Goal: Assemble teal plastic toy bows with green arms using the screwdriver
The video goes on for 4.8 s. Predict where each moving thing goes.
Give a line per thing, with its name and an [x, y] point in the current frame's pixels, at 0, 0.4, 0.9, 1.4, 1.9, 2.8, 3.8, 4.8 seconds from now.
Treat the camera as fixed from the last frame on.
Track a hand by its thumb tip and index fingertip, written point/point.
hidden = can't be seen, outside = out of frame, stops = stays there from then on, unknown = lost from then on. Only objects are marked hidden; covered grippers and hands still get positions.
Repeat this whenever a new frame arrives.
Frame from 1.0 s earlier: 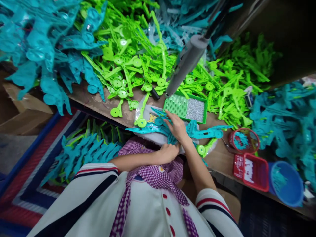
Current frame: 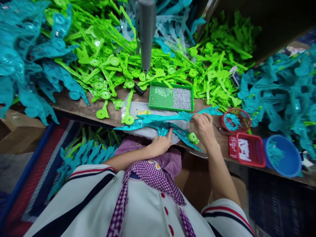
teal plastic toy bow shell: [184, 117] [181, 117] [171, 121] [163, 125] [163, 127] stops
left hand: [172, 144]/[171, 128] [172, 144]/[172, 128] [172, 144]/[172, 131] [173, 144]/[172, 129] [172, 143]/[172, 130] [172, 144]/[171, 129] [169, 147]/[170, 134] [154, 129]/[158, 122]
right hand: [194, 121]/[189, 118] [189, 114]/[185, 110] [171, 113]/[174, 112] [161, 115]/[166, 119] [162, 120]/[165, 120] [196, 144]/[195, 134] [179, 142]/[180, 131] [178, 144]/[179, 133]

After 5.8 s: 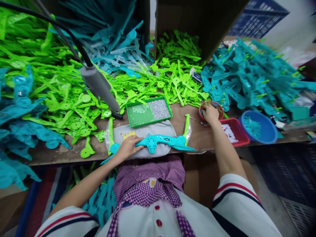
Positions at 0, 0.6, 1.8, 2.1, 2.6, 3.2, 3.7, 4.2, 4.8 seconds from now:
gray electric screwdriver: [100, 88] [100, 88] [100, 88] [100, 88] [111, 88] [126, 93] [125, 94] [152, 119] [144, 121]
right hand: [202, 111]/[201, 109] [161, 130]/[159, 129] [165, 140]/[162, 135] [163, 140]/[161, 134] [107, 95]/[111, 86] [122, 95]/[121, 100] [121, 95]/[122, 99] [152, 127]/[149, 125] [141, 128]/[143, 128]

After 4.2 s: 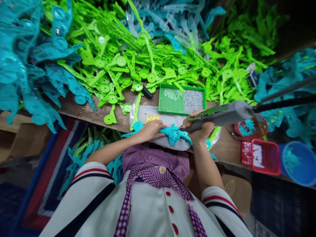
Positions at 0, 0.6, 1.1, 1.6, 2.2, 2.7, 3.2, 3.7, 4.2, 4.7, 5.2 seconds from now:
teal plastic toy bow shell: [173, 134] [172, 135] [173, 134] [173, 134] [174, 133] [177, 129] stops
gray electric screwdriver: [220, 117] [198, 114] [224, 96] [201, 70] [222, 67] [231, 133] [216, 138] [247, 86] [208, 66] [242, 64] [258, 127]
left hand: [164, 134]/[167, 129] [165, 134]/[167, 128] [165, 134]/[168, 129] [164, 135]/[168, 129] [165, 134]/[169, 127] [168, 131]/[170, 124] stops
right hand: [207, 125]/[190, 117] [185, 119]/[179, 118] [209, 96]/[192, 97] [194, 74]/[184, 76] [215, 71]/[199, 72] [217, 141]/[199, 129] [201, 145]/[193, 133] [232, 94]/[204, 92] [198, 69]/[188, 72] [227, 75]/[208, 76] [235, 130]/[214, 120]

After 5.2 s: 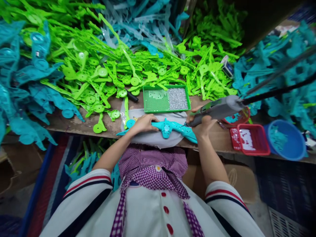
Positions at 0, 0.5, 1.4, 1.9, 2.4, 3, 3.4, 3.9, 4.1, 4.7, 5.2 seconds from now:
gray electric screwdriver: [218, 110] [208, 109] [178, 68] [174, 68] [179, 68] [212, 108] [204, 109] [201, 111] [208, 103] [176, 106] [169, 99]
right hand: [206, 117]/[192, 112] [197, 117]/[188, 114] [169, 70]/[164, 74] [165, 70]/[160, 76] [171, 68]/[165, 74] [203, 119]/[187, 113] [194, 115]/[184, 112] [192, 115]/[186, 113] [190, 105]/[185, 104] [168, 114]/[161, 107] [162, 108]/[157, 111]

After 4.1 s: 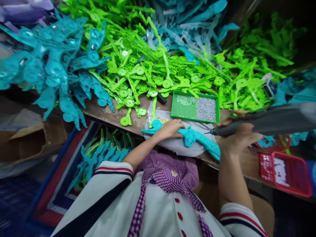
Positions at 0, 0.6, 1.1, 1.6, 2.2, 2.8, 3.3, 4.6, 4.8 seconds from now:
gray electric screwdriver: [264, 123] [219, 117] [207, 108] [196, 109] [200, 108] [215, 90] [200, 73] [182, 103] [178, 103]
left hand: [182, 137]/[185, 130] [152, 118]/[148, 110] [153, 120]/[149, 115] [154, 120]/[149, 116] [159, 126]/[151, 122] [159, 125]/[154, 116] stops
right hand: [240, 121]/[227, 117] [209, 124]/[198, 115] [198, 116]/[189, 117] [188, 116]/[184, 116] [192, 115]/[188, 115] [205, 103]/[196, 98] [193, 78]/[188, 80] [172, 114]/[162, 113] [169, 112]/[159, 113]

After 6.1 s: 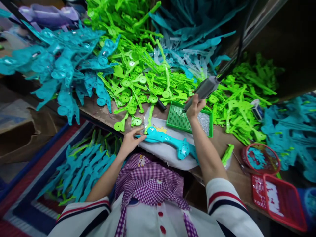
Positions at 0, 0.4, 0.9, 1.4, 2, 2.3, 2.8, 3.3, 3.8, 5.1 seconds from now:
gray electric screwdriver: [202, 92] [201, 90] [173, 112] [153, 115] [159, 113] [206, 91] [205, 89] [204, 90] [231, 104] [175, 120]
left hand: [146, 136]/[144, 129] [144, 136]/[141, 134] [144, 136]/[142, 134] [145, 136]/[142, 134] [144, 137]/[142, 134] [143, 136]/[142, 133] [140, 133]/[140, 134] [140, 133]/[141, 134] [140, 141]/[137, 133] [161, 142]/[162, 132]
right hand: [197, 94]/[191, 95] [195, 94]/[189, 95] [166, 122]/[156, 123] [140, 125]/[140, 127] [155, 121]/[149, 119] [200, 94]/[193, 96] [198, 94]/[191, 95] [197, 95]/[192, 96] [213, 110]/[200, 106] [162, 128]/[160, 129]

